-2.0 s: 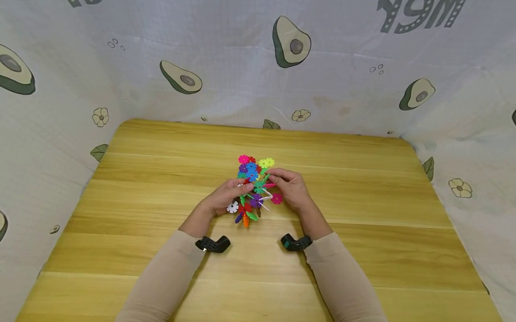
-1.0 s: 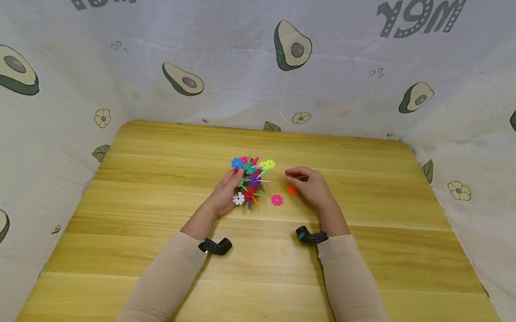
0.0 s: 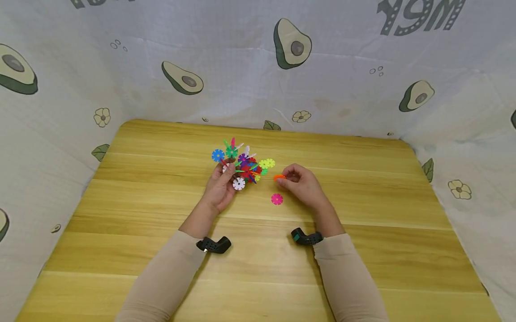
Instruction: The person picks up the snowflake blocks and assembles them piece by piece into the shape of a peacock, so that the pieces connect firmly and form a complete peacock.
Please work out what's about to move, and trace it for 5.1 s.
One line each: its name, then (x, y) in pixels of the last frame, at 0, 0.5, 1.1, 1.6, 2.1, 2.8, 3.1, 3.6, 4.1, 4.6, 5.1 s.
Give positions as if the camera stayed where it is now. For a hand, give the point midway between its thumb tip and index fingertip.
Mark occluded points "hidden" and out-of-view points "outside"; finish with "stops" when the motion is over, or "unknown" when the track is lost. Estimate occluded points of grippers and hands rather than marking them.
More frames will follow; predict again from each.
orange snowflake block: (279, 177) (261, 182) (260, 180) (259, 181) (259, 180) (258, 178) (260, 178) (263, 179) (265, 182) stops
pink snowflake block: (277, 199) (277, 199) (277, 199) (277, 199) (277, 199) (275, 197) (275, 196) (273, 177) (268, 178) stops
left hand: (241, 161) (240, 162) (244, 162) (246, 164) (245, 163) (244, 162) (245, 163) (251, 165) (252, 166) stops
right hand: (289, 180) (270, 184) (268, 182) (267, 184) (270, 182) (283, 197) (282, 197) (284, 180) (280, 177) stops

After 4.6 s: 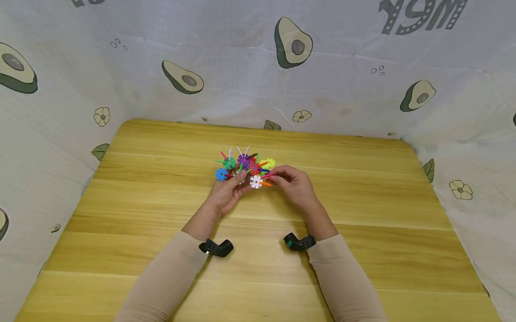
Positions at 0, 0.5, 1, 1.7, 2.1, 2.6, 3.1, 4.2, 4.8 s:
multicolored snowflake block peacock assembly: (244, 168) (243, 169) (242, 169) (243, 169) (249, 171) (254, 184) (255, 192) (255, 202) (255, 203)
orange snowflake block: (267, 184) (266, 186) (264, 188) (264, 189) (257, 197) (243, 210) (233, 213) (229, 216) (229, 218)
pink snowflake block: (268, 177) (267, 179) (264, 181) (263, 181) (262, 190) hidden hidden hidden hidden
yellow snowflake block: (271, 163) (271, 163) (271, 163) (271, 163) (271, 163) (270, 164) (270, 165) (267, 174) (266, 177)
left hand: (254, 167) (254, 168) (252, 169) (252, 166) (254, 167) (259, 169) (262, 176) (270, 187) (269, 189)
right hand: (279, 177) (278, 179) (273, 181) (279, 172) (273, 173) (279, 167) (282, 163) (279, 171) (278, 174)

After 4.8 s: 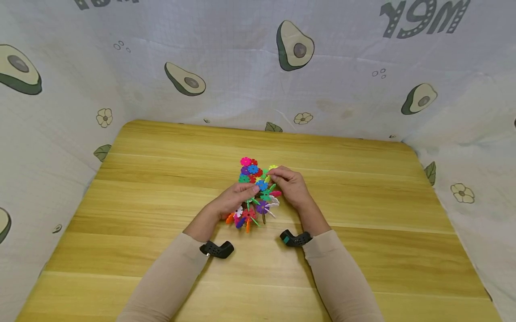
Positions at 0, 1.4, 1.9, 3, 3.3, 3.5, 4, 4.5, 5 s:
multicolored snowflake block peacock assembly: (256, 205) (256, 201) (256, 198) (254, 199) (254, 198) (253, 198) (255, 184) (249, 170) (283, 171)
orange snowflake block: (230, 219) (232, 217) (235, 217) (230, 216) (230, 216) (230, 217) (248, 213) (262, 194) hidden
yellow snowflake block: (267, 179) (265, 173) (262, 171) (266, 176) (266, 176) (266, 177) (249, 159) (226, 154) (259, 165)
yellow snowflake block: (272, 167) (275, 172) (273, 169) (265, 172) (263, 172) (263, 173) (242, 159) (219, 160) (255, 170)
left hand: (270, 191) (270, 186) (269, 185) (269, 186) (267, 185) (268, 187) (260, 170) (253, 165) (265, 179)
right hand: (279, 175) (284, 173) (285, 168) (281, 172) (279, 173) (279, 175) (285, 162) (272, 170) (307, 165)

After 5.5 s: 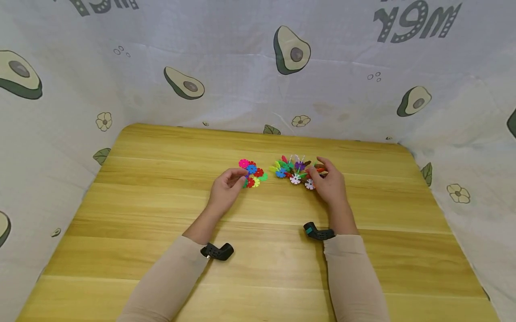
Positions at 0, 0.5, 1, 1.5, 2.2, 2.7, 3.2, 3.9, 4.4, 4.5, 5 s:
right hand: (324, 161) (317, 160) (261, 182) (263, 183) (264, 184) (263, 185) (266, 181) (266, 182) (264, 183) (264, 183) (265, 179)

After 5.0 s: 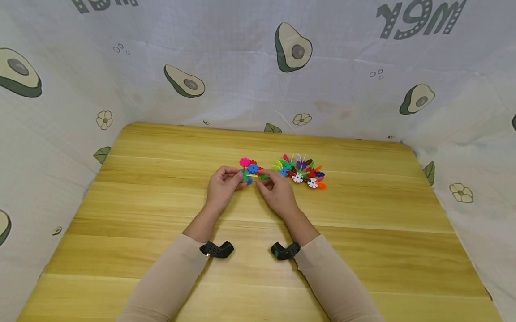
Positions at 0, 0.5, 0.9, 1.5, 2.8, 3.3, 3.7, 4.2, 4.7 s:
teal green snowflake block: (246, 174) (239, 170) (239, 167) (242, 169) (233, 165) (235, 166) (237, 168) (242, 171) (244, 170)
red snowflake block: hidden (231, 163) (228, 168) (232, 172) hidden (226, 175) (229, 176) (238, 179) (241, 176)
yellow snowflake block: (254, 175) (244, 164) (238, 159) (240, 160) (229, 158) (229, 160) (233, 161) (237, 165) (237, 163)
blue snowflake block: (253, 168) (249, 171) (252, 172) (250, 175) (240, 171) (242, 172) (246, 171) (250, 170) (253, 169)
left hand: (251, 173) (241, 167) (244, 168) (248, 172) (240, 167) (242, 170) (245, 171) (252, 176) (251, 177)

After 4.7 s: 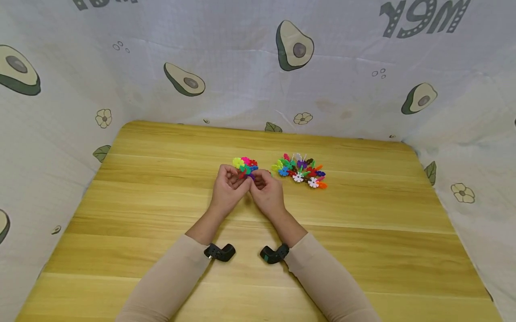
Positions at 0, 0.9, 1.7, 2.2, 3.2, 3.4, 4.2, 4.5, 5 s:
multicolored snowflake block peacock assembly: (300, 170) (300, 170) (300, 170) (300, 170) (292, 168) (293, 167) (293, 156) (290, 157) (274, 166)
yellow snowflake block: (281, 163) (281, 163) (281, 163) (281, 163) (280, 163) (280, 163) (281, 161) (290, 168) (280, 181)
yellow snowflake block: (276, 167) (276, 167) (276, 167) (276, 167) (276, 168) (276, 168) (280, 169) (288, 175) (277, 189)
teal green snowflake block: (244, 169) (239, 169) (242, 174) (243, 177) (239, 177) (238, 177) (237, 176) (238, 176) (234, 175)
red snowflake block: (242, 175) (232, 178) (231, 181) hidden hidden hidden hidden hidden hidden
yellow snowflake block: (238, 163) (232, 170) (235, 176) (238, 180) (235, 185) (236, 184) (234, 184) (235, 184) (230, 182)
blue snowflake block: (253, 168) (247, 167) (244, 169) (246, 168) (238, 168) (240, 169) (238, 167) stops
purple snowflake block: (252, 176) (256, 171) (252, 174) (254, 172) (247, 170) (249, 173) (246, 173) stops
left hand: (252, 177) (248, 170) (252, 171) (256, 172) (244, 165) (244, 166) (245, 168) (245, 168) (241, 166)
right hand: (257, 178) (261, 172) (258, 175) (260, 173) (314, 166) (313, 168) (312, 157) (305, 158) (286, 167)

